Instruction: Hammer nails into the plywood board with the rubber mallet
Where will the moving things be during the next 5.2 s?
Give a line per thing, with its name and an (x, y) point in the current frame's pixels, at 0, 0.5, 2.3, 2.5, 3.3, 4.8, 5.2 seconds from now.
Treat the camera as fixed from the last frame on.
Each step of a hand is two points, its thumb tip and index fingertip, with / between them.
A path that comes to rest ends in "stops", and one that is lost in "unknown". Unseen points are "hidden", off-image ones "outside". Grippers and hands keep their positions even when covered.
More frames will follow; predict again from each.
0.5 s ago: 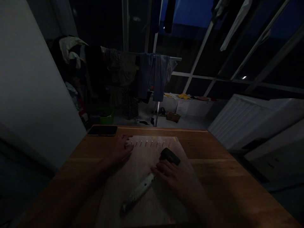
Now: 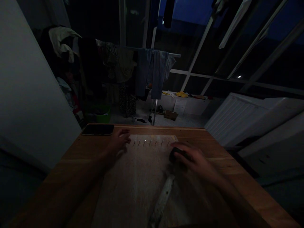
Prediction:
plywood board: (145, 181) (145, 181) (145, 181) (147, 176) (101, 183) (150, 179) (150, 179)
rubber mallet with white handle: (170, 179) (172, 178) (171, 180) (172, 177) (172, 177) (193, 182) (191, 170)
left hand: (131, 133)/(129, 132) (137, 134)/(135, 135) (124, 180)/(130, 171) (116, 192)/(120, 183) (58, 184)/(65, 174) (177, 175)/(182, 167) (170, 166)/(173, 166)
right hand: (175, 152)/(169, 147) (170, 127)/(166, 130) (176, 165)/(172, 164) (195, 198)/(187, 185) (141, 208)/(138, 188) (191, 178)/(192, 167) (184, 165)/(177, 157)

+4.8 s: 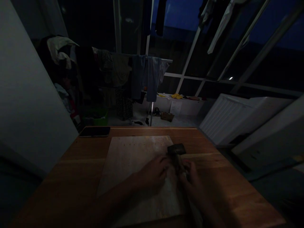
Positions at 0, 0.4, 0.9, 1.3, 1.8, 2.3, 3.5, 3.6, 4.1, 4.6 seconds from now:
rubber mallet with white handle: (183, 175) (181, 166) (177, 157) (178, 159) (177, 158) (179, 157) (179, 162) (180, 163) (182, 161) (181, 160)
left hand: (167, 170)/(173, 163) (162, 162)/(164, 162) (165, 162)/(167, 164) (161, 143)/(162, 145) (161, 143)/(161, 145) (162, 144)/(164, 144) (161, 144)/(163, 145) (162, 145)/(163, 145) (164, 170)/(167, 168) (161, 164)/(162, 165)
right hand: (180, 171)/(181, 162) (174, 160)/(169, 154) (170, 148)/(167, 144) (170, 148)/(167, 144) (170, 147)/(167, 144) (172, 145)/(171, 144) (170, 145)/(168, 145) (169, 145)/(168, 145) (174, 142)/(174, 145) (173, 142)/(173, 145)

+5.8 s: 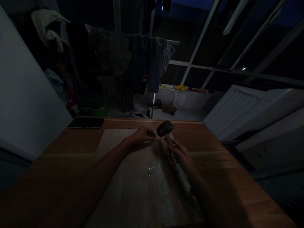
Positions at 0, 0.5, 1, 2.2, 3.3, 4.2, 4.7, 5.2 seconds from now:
rubber mallet with white handle: (177, 161) (176, 162) (175, 163) (175, 164) (180, 154) (167, 159) (164, 162) (164, 164)
left hand: (154, 138)/(155, 139) (154, 138)/(155, 139) (154, 139)/(154, 140) (155, 141)/(156, 137) (145, 139)/(148, 138) (149, 139)/(149, 140) stops
right hand: (168, 145)/(164, 140) (165, 145)/(163, 141) (164, 146)/(162, 142) (164, 146)/(162, 143) (173, 138)/(174, 141) (159, 142)/(158, 140) (156, 144)/(155, 145) (154, 146)/(152, 145)

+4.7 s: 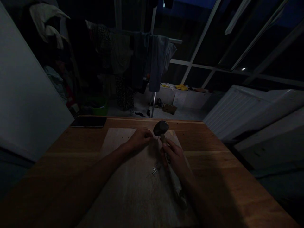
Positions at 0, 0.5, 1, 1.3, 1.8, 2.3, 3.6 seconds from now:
rubber mallet with white handle: (169, 161) (169, 164) (172, 159) (173, 160) (172, 161) (167, 160) (163, 163)
left hand: (151, 139)/(153, 139) (151, 139)/(153, 140) (151, 156)/(160, 156) (153, 168)/(158, 169) (147, 138)/(150, 135) (145, 138)/(147, 136) unknown
right hand: (161, 144)/(160, 145) (159, 145)/(156, 144) (165, 141)/(164, 142) (166, 141)/(165, 143) (164, 142)/(163, 143) (160, 143)/(159, 145) (153, 146)/(151, 146)

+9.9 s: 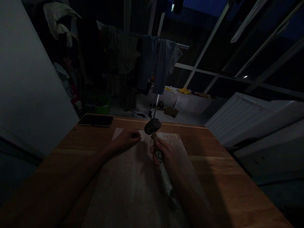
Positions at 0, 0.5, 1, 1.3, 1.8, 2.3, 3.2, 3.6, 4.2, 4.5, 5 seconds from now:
rubber mallet with white handle: (161, 160) (158, 162) (156, 164) (168, 158) (177, 155) (176, 155) (175, 157) (173, 158) (154, 161) (151, 162) (150, 164)
small steel nail: hidden hidden hidden hidden hidden hidden (141, 139) (135, 136) stops
left hand: (139, 139)/(140, 139) (139, 139)/(140, 140) (141, 139)/(142, 139) (142, 138)/(142, 134) (165, 183)/(164, 183) (163, 180)/(160, 180) (141, 142)/(142, 142) (135, 137)/(135, 137) stops
right hand: (155, 142)/(152, 147) (152, 144)/(149, 148) (148, 147)/(144, 148) (163, 141)/(159, 144) (175, 137)/(170, 141) (173, 138)/(169, 140) (171, 138)/(166, 140) (169, 139)/(164, 140) (149, 144)/(143, 144) (145, 145)/(140, 144) (142, 147)/(136, 145)

